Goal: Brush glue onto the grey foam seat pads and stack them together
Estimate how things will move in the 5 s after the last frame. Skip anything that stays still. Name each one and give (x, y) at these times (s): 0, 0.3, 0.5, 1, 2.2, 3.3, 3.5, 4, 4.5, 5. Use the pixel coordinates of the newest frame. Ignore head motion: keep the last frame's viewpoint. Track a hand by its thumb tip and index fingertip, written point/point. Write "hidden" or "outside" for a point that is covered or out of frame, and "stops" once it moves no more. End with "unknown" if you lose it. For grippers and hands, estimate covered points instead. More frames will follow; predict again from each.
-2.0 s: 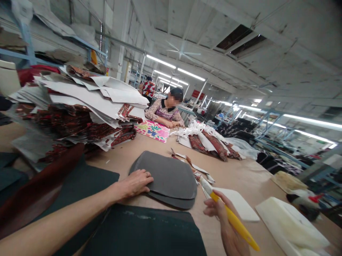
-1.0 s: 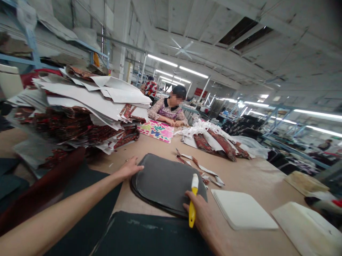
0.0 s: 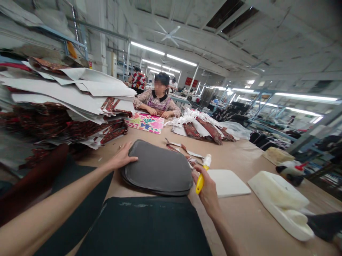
yellow-handled glue brush: (203, 176) (191, 179) (184, 182) (190, 176) (140, 137) (188, 163) (193, 173) (196, 176) (171, 158) (145, 139)
grey foam seat pad: (158, 166) (156, 170) (155, 170) (157, 174) (150, 169) (155, 171) stops
left hand: (139, 157)/(135, 143) (132, 165)/(132, 153) (132, 165)/(131, 155) (133, 178)/(139, 164) (137, 191)/(142, 175) (135, 195)/(141, 172) (132, 192)/(141, 172) (132, 186)/(138, 167) (125, 175)/(131, 163) (134, 186)/(140, 175)
right hand: (194, 174)/(194, 169) (183, 181)/(182, 175) (177, 186)/(176, 178) (183, 172)/(181, 164) (134, 141)/(134, 141) (181, 164)/(181, 161) (186, 173)/(186, 168) (189, 177)/(189, 171) unknown

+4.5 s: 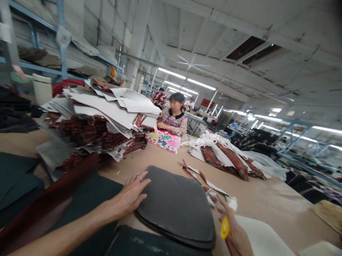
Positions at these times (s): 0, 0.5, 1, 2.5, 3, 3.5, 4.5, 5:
yellow-handled glue brush: (196, 187) (170, 159) (160, 153) (159, 189) (203, 215) (199, 214) (254, 214) (173, 158)
left hand: (145, 196)/(151, 182) (151, 212)/(157, 199) (152, 208)/(157, 198) (146, 181)/(155, 168) (147, 186)/(158, 171) (157, 214)/(169, 209) (162, 202)/(168, 206) (166, 208)/(176, 195)

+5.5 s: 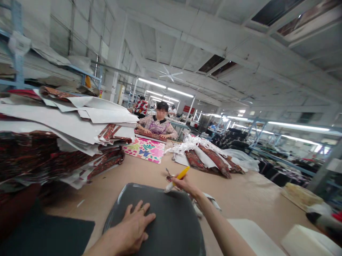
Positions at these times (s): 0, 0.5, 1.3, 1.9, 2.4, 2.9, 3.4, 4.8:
yellow-handled glue brush: (177, 178) (198, 181) (230, 231) (165, 237) (231, 207) (205, 194) outside hidden
left hand: (140, 241)/(155, 217) (142, 235)/(156, 215) (143, 219)/(154, 211) (123, 225)/(140, 227) (137, 234)/(148, 225) outside/(149, 234) outside unknown
right hand: (171, 177)/(174, 182) (193, 178)/(195, 184) (214, 224)/(213, 230) (155, 244)/(154, 247) (220, 205)/(220, 209) (198, 190)/(201, 199) (253, 249)/(244, 243) unknown

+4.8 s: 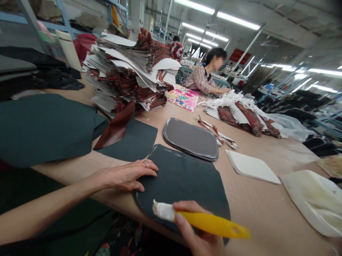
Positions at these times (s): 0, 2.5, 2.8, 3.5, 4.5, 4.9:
yellow-handled glue brush: hidden hidden hidden (300, 235) (248, 207) (249, 216)
grey foam seat pad: (191, 138) (192, 132) (224, 97) (216, 166) (186, 173) (185, 180)
left hand: (141, 191)/(158, 179) (193, 143)/(198, 145) (209, 102)/(207, 100) (150, 143)/(155, 137) (154, 176)/(153, 168) (153, 178)/(152, 177)

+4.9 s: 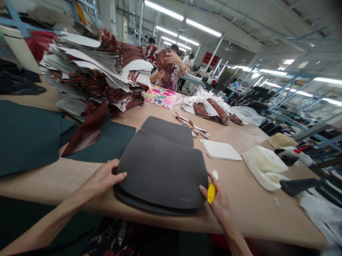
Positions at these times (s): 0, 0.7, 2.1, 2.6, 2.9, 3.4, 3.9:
yellow-handled glue brush: (212, 188) (209, 190) (204, 185) (203, 185) (203, 186) (200, 190) (201, 190)
grey foam seat pad: (162, 171) (161, 172) (157, 170) (153, 171) (154, 171) (159, 178) (159, 180)
right hand: (201, 184)/(205, 171) (199, 186)/(204, 172) (199, 185)/(201, 170) (198, 186)/(199, 169) (198, 187)/(198, 170) (190, 191)/(191, 180) (190, 192)/(191, 183)

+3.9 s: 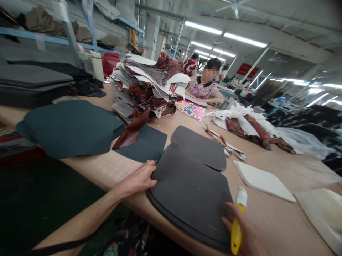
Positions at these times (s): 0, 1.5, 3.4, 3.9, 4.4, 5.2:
yellow-handled glue brush: (238, 220) (214, 189) hidden (214, 180) (304, 217) (250, 202)
grey foam seat pad: (191, 192) (190, 178) stops
dark green sheet with brown leather reverse: (141, 141) (141, 141) (136, 139) (169, 149) (188, 195) (191, 182)
left hand: (155, 181)/(156, 179) (186, 182)/(197, 170) (135, 115)/(133, 117) unknown
right hand: (223, 217)/(224, 207) (212, 193)/(204, 187) unknown

